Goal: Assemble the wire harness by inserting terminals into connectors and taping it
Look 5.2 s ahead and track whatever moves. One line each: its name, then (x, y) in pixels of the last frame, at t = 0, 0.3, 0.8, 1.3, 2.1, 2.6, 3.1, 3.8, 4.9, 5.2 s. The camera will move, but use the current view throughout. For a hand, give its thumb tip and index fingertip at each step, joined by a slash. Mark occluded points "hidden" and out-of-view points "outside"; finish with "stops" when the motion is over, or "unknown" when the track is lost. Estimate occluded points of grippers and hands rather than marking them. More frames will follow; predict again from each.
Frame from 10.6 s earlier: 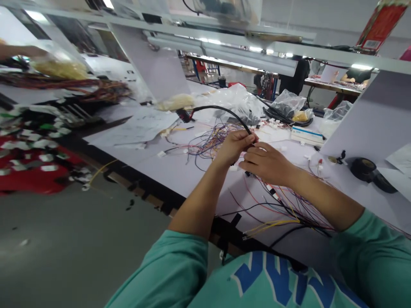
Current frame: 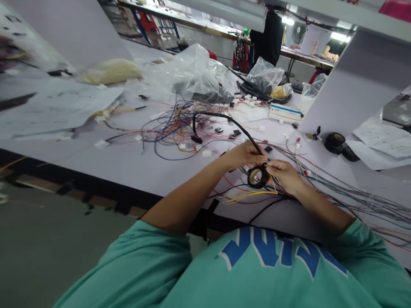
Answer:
wire harness with black taped trunk: (265, 163) (265, 162) (265, 163) (270, 164) (269, 167) (271, 169) (270, 171) (272, 172) stops
black tape roll: (258, 177) (260, 176) (277, 167) (264, 178) (271, 185) (262, 182) (283, 179) (269, 186) (268, 183) (269, 190)
left hand: (269, 163)/(265, 162) (267, 164)/(266, 163) (269, 165)/(266, 164) (272, 160)/(269, 161) (274, 161)/(268, 163) (277, 171)/(271, 175) (271, 173)/(272, 174) (277, 168)/(273, 170) (279, 180)/(279, 181) (278, 181)/(275, 182)
right hand: (263, 168)/(265, 170) (266, 171)/(265, 161) (273, 172)/(270, 163) (276, 171)/(269, 165) (268, 168)/(270, 175) (272, 178)/(271, 174) (279, 184)/(275, 175) (276, 201)/(262, 202) (273, 187)/(273, 181) (274, 186)/(277, 175)

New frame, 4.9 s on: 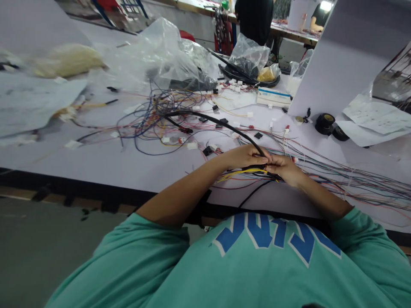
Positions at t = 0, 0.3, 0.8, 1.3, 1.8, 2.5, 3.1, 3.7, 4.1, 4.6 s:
wire harness with black taped trunk: (265, 158) (264, 159) (267, 166) (266, 164) (266, 163) (272, 177) (267, 167) (262, 154) (231, 171) (239, 179)
black tape roll: (258, 168) (259, 174) (279, 174) (277, 168) (279, 167) hidden hidden (271, 157) (269, 161) (273, 118)
left hand: (268, 163)/(270, 165) (268, 165)/(265, 167) (270, 165)/(267, 166) (273, 170)/(268, 172) (271, 169)/(269, 170) (273, 179)/(271, 181) (273, 178)/(263, 176) (238, 109)/(243, 103) (216, 95)/(235, 85) (259, 119)/(259, 79)
right hand: (263, 171)/(263, 166) (264, 170)/(268, 160) (272, 186)/(268, 175) (278, 169)/(268, 163) (275, 166)/(272, 166) unknown

